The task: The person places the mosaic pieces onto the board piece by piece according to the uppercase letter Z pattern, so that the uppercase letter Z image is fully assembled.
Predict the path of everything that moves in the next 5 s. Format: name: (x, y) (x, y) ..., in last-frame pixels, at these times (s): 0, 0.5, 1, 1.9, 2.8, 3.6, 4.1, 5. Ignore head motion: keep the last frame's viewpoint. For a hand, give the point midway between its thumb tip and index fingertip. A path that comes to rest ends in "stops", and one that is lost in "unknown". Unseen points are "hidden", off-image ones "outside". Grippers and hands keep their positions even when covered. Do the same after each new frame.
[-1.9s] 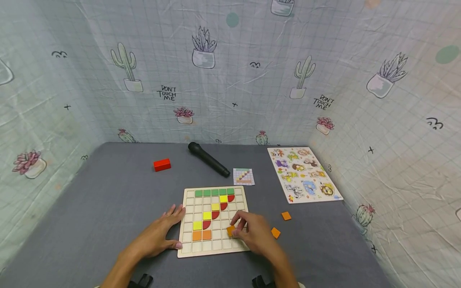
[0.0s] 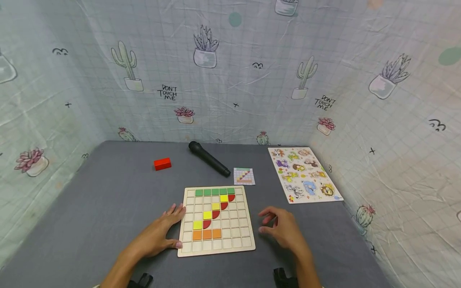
orange square mosaic tile: (276, 233) (275, 232) (268, 231) (244, 226) (226, 233) stops
orange square mosaic tile: (287, 216) (287, 216) (287, 216) (287, 216) (287, 216) (287, 216) (287, 216) (275, 215)
right hand: (258, 224) (271, 235) (264, 234) (242, 226) (224, 230) (230, 229) (276, 215) (275, 219)

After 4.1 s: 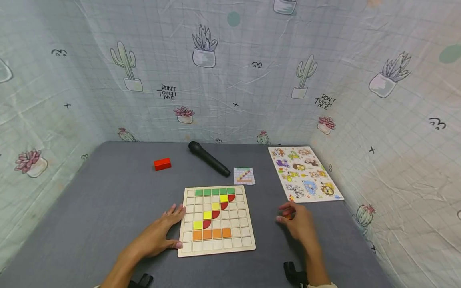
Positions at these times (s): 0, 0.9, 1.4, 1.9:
orange square mosaic tile: (287, 215) (275, 215) (267, 218) hidden
right hand: (277, 215) (275, 219) (264, 219) unknown

